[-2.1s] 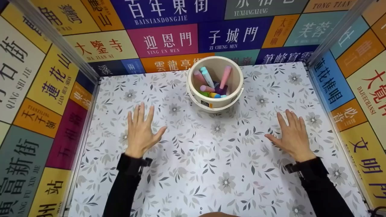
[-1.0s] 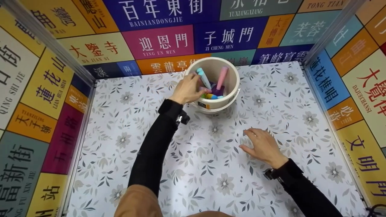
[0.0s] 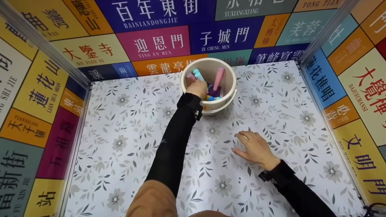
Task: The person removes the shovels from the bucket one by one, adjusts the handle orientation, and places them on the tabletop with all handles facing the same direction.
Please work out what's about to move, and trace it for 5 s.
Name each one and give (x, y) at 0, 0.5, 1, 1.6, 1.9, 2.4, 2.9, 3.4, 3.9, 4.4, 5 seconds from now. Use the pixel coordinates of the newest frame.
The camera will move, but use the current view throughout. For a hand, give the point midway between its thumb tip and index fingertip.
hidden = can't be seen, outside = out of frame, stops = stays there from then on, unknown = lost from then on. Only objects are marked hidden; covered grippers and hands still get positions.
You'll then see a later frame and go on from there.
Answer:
purple shovel with pink handle: (210, 92) (211, 91) (204, 87) (185, 78) (178, 84) (173, 102) (174, 115) (197, 113) (217, 114) (219, 117) (228, 112)
left hand: (209, 88) (209, 88) (204, 82) (181, 82) (171, 92) (170, 114) (172, 128) (191, 124) (208, 126) (212, 128) (215, 131)
right hand: (238, 139) (239, 139) (241, 137) (249, 135) (252, 134) (256, 134) (254, 130) (234, 119) (216, 116) (217, 115) (225, 112)

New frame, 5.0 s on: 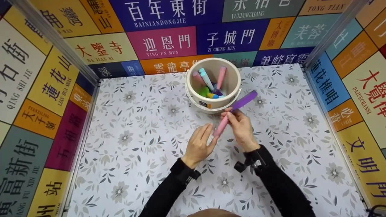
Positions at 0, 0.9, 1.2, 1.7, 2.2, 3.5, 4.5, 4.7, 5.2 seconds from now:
purple shovel with pink handle: (232, 110) (287, 114) (289, 118) (289, 120) stops
left hand: (219, 127) (168, 132) (163, 135) (161, 137) (162, 138) (165, 137) (172, 127) (172, 118) (189, 88)
right hand: (229, 109) (288, 116) (292, 120) (292, 123) (292, 124) (280, 112) (264, 125) (263, 126) (255, 130)

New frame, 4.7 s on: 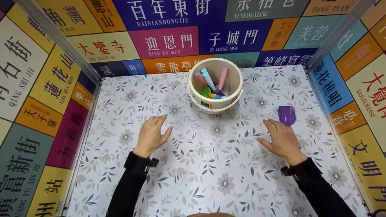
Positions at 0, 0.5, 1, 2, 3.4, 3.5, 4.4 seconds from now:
purple shovel with pink handle: (202, 81) (202, 81) (202, 81) (207, 86) (208, 84) (207, 83) (193, 71)
left hand: (173, 118) (190, 88) (206, 76) (207, 73) (210, 73) (210, 70) (184, 71)
right hand: (265, 127) (256, 131) (249, 133) (245, 134) (249, 136) (249, 136) (254, 135)

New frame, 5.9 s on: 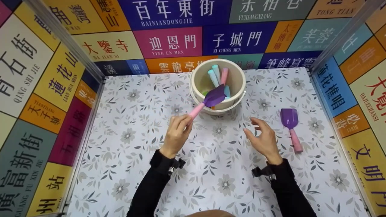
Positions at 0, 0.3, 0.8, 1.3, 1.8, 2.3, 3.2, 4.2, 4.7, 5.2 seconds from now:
purple shovel with pink handle: (204, 103) (216, 103) (231, 109) (231, 110) (233, 110) (240, 110) (261, 124) (265, 127) stops
left hand: (194, 116) (207, 118) (222, 125) (224, 126) (225, 127) (224, 130) (184, 129) (171, 140) stops
right hand: (251, 121) (237, 116) (229, 108) (231, 109) (232, 108) (238, 112) (262, 125) (268, 128) stops

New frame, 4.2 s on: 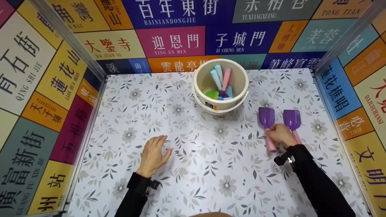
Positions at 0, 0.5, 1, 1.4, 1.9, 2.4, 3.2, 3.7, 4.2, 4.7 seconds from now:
left hand: (172, 140) (172, 140) (172, 141) (172, 141) (172, 139) (174, 135) (185, 111) (213, 81) (227, 90) (229, 94)
right hand: (270, 129) (270, 129) (270, 128) (270, 128) (268, 124) (264, 128) (264, 133) stops

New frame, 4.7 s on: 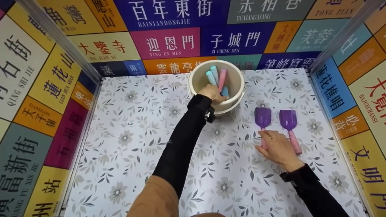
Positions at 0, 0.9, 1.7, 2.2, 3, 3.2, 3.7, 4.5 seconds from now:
green shovel with yellow handle: hidden hidden hidden hidden (198, 86) (192, 92) (183, 117) (187, 124)
left hand: (225, 95) (222, 95) (217, 86) (215, 85) (198, 87) (189, 96) (177, 124) (181, 132)
right hand: (261, 136) (261, 136) (262, 137) (262, 136) (260, 136) (261, 137) (261, 136) (255, 124)

